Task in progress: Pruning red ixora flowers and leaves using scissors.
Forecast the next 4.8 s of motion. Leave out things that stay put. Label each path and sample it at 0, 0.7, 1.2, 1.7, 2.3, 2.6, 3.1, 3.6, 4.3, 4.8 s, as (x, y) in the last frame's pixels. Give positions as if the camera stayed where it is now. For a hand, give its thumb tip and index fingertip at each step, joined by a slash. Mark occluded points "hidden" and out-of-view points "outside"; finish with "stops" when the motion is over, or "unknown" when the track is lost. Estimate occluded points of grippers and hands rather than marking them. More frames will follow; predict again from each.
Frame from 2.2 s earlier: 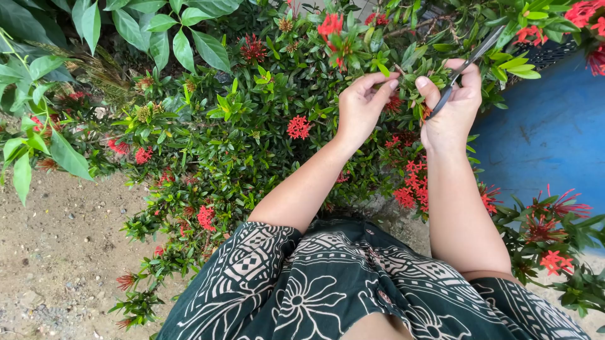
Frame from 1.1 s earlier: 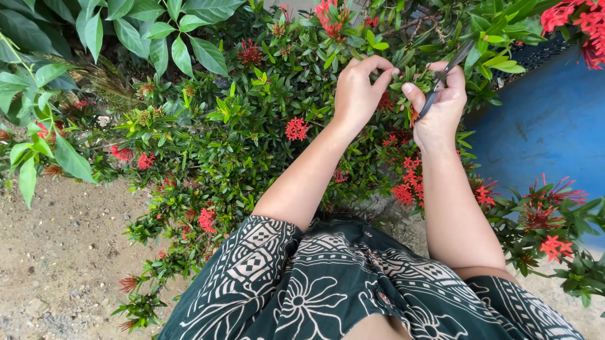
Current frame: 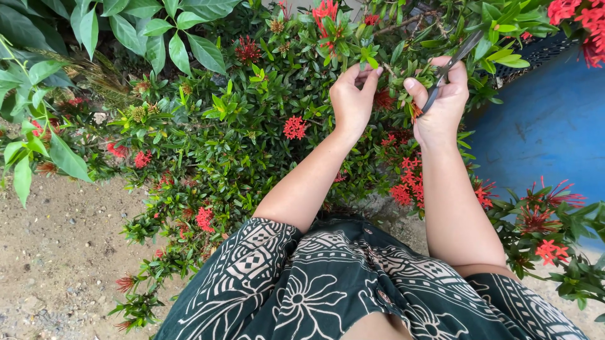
black-handled scissors: (450, 66) (441, 72) (442, 71) (444, 71) (442, 80) (450, 65) (436, 95) (402, 66) (402, 74) (402, 74)
left hand: (378, 70)/(373, 67) (372, 69)/(370, 68) (357, 73)/(354, 71) (366, 75)/(362, 69) (364, 65)/(352, 42) (349, 63)/(343, 54) (352, 77)/(352, 49) (352, 88)/(355, 60) (365, 72)/(355, 76) (364, 67)/(359, 72)
right hand: (403, 81)/(433, 62) (391, 93)/(421, 70) (393, 91)/(423, 69) (396, 91)/(427, 71) (404, 88)/(435, 66) (408, 97)/(428, 59) (370, 124)/(385, 79) (373, 75)/(394, 52) (371, 83)/(390, 61) (372, 81)/(392, 61)

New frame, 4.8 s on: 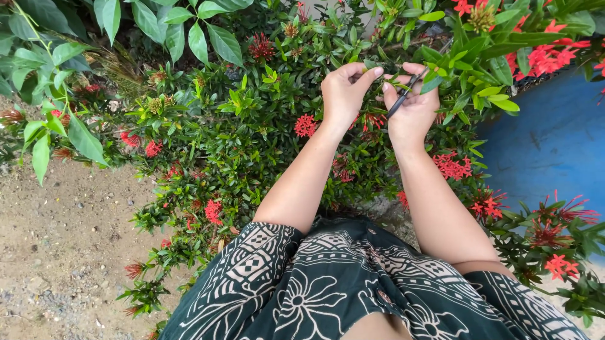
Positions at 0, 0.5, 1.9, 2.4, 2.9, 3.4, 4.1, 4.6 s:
left hand: (378, 70)/(371, 75) (366, 65)/(364, 73) (373, 68)/(369, 62) (373, 74)/(368, 69) (365, 70)/(366, 66) (381, 78)/(376, 74) (387, 83)/(381, 71) (374, 77)/(371, 78)

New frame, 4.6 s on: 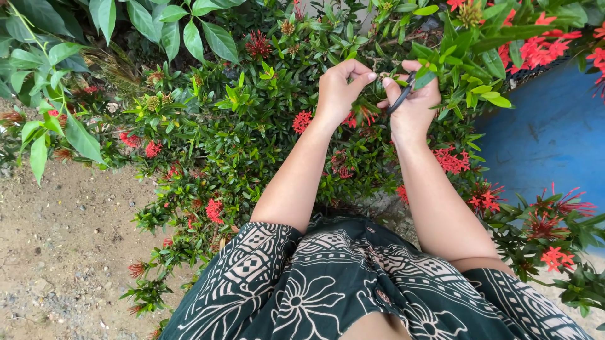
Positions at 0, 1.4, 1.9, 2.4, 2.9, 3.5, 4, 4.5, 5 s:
black-handled scissors: (411, 81) (403, 81) (411, 78) (407, 77) (400, 77) (403, 60) (413, 85) (451, 129) outside
left hand: (372, 75)/(369, 75) (365, 86)/(368, 72) (368, 86)/(372, 71) (378, 83)/(374, 57) (369, 75)/(367, 67) (374, 42)/(373, 34) (359, 31)/(362, 22) (299, 58)/(312, 42) outside
right hand: (387, 79)/(406, 64) (377, 78)/(407, 48) (387, 76)/(417, 45) (383, 76)/(419, 40) (378, 75)/(412, 46) (385, 63)/(416, 23) (389, 81)/(409, 52) (398, 148)/(400, 108) (540, 47)/(574, 26)

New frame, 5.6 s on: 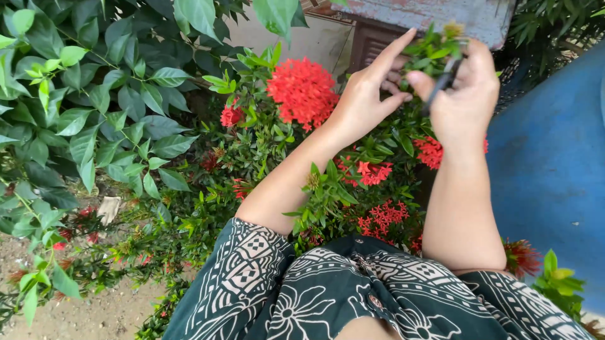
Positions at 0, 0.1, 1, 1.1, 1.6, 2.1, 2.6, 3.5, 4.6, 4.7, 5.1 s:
black-handled scissors: (447, 74) (496, 59) (506, 63) (506, 64) (500, 68) (499, 71) (489, 71) stops
left hand: (402, 96)/(410, 31) (405, 100)/(407, 34) (405, 94)/(395, 60) (395, 82)/(396, 67) (400, 101)/(385, 84) (371, 80)/(370, 77) (383, 104)/(380, 91) (385, 100)/(378, 97) (383, 100)/(380, 95) (382, 99)/(380, 95) (377, 93)/(375, 86)
right hand: (410, 76)/(446, 40) (438, 74)/(469, 48) (461, 76)/(480, 54) (462, 78)/(480, 56) (461, 77)/(473, 59) (465, 77)/(479, 62) (456, 77)/(469, 62) (454, 72)/(460, 54) (454, 74)/(460, 58) (454, 74)/(461, 60) (457, 72)/(460, 64)

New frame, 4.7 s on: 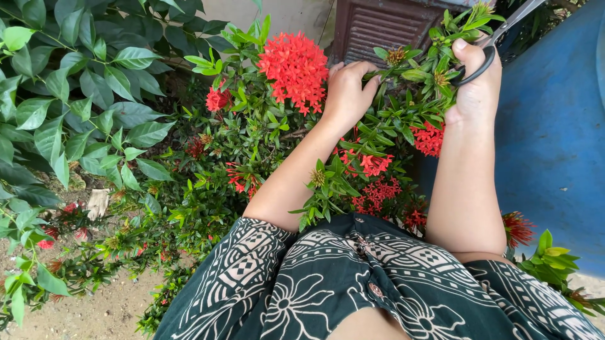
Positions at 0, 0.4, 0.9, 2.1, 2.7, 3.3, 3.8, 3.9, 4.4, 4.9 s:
black-handled scissors: (493, 40) (495, 37) (492, 38) (492, 39) (491, 40) (489, 42) (378, 102) (379, 105) (373, 125) (376, 119)
left hand: (378, 77)/(377, 73) (374, 71)/(371, 64) (381, 89)/(375, 80) (377, 87)/(378, 76) (361, 60)/(360, 55) (368, 73)/(365, 72) (362, 67)/(360, 66) (358, 67)/(358, 66) (356, 70)/(357, 72) (359, 76)/(358, 78)
right hand: (460, 46)/(466, 29) (464, 43)/(466, 34) (460, 47)/(466, 29) (460, 48)/(464, 27) (460, 48)/(462, 28) (448, 52)/(480, 14) (406, 100)/(348, 123) (399, 100)/(347, 126) (377, 127)/(353, 144) (380, 119)/(357, 140)

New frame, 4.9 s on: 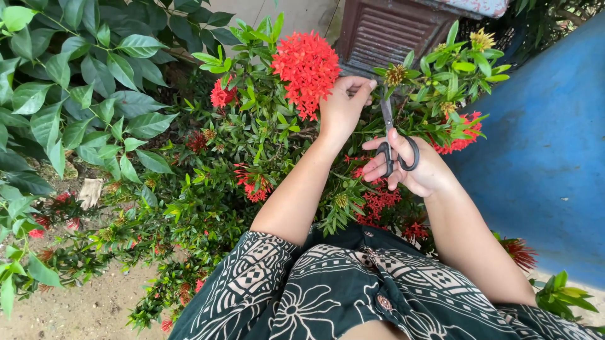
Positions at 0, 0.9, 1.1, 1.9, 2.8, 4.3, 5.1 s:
black-handled scissors: (389, 127) (386, 124) (386, 122) (392, 118) (405, 111) (514, 47) (513, 47)
left hand: (372, 83)/(371, 85) (371, 91)/(368, 90) (372, 92)/(370, 93) (359, 87)/(357, 86) (413, 47)/outside (444, 87)/(425, 78) (414, 88)/(406, 78)
right hand: (395, 128)/(368, 147) (401, 121)/(367, 148) (397, 121)/(367, 144) (402, 124)/(371, 139) (412, 120)/(376, 126) (463, 56)/(480, 46) (471, 50)/(487, 40)

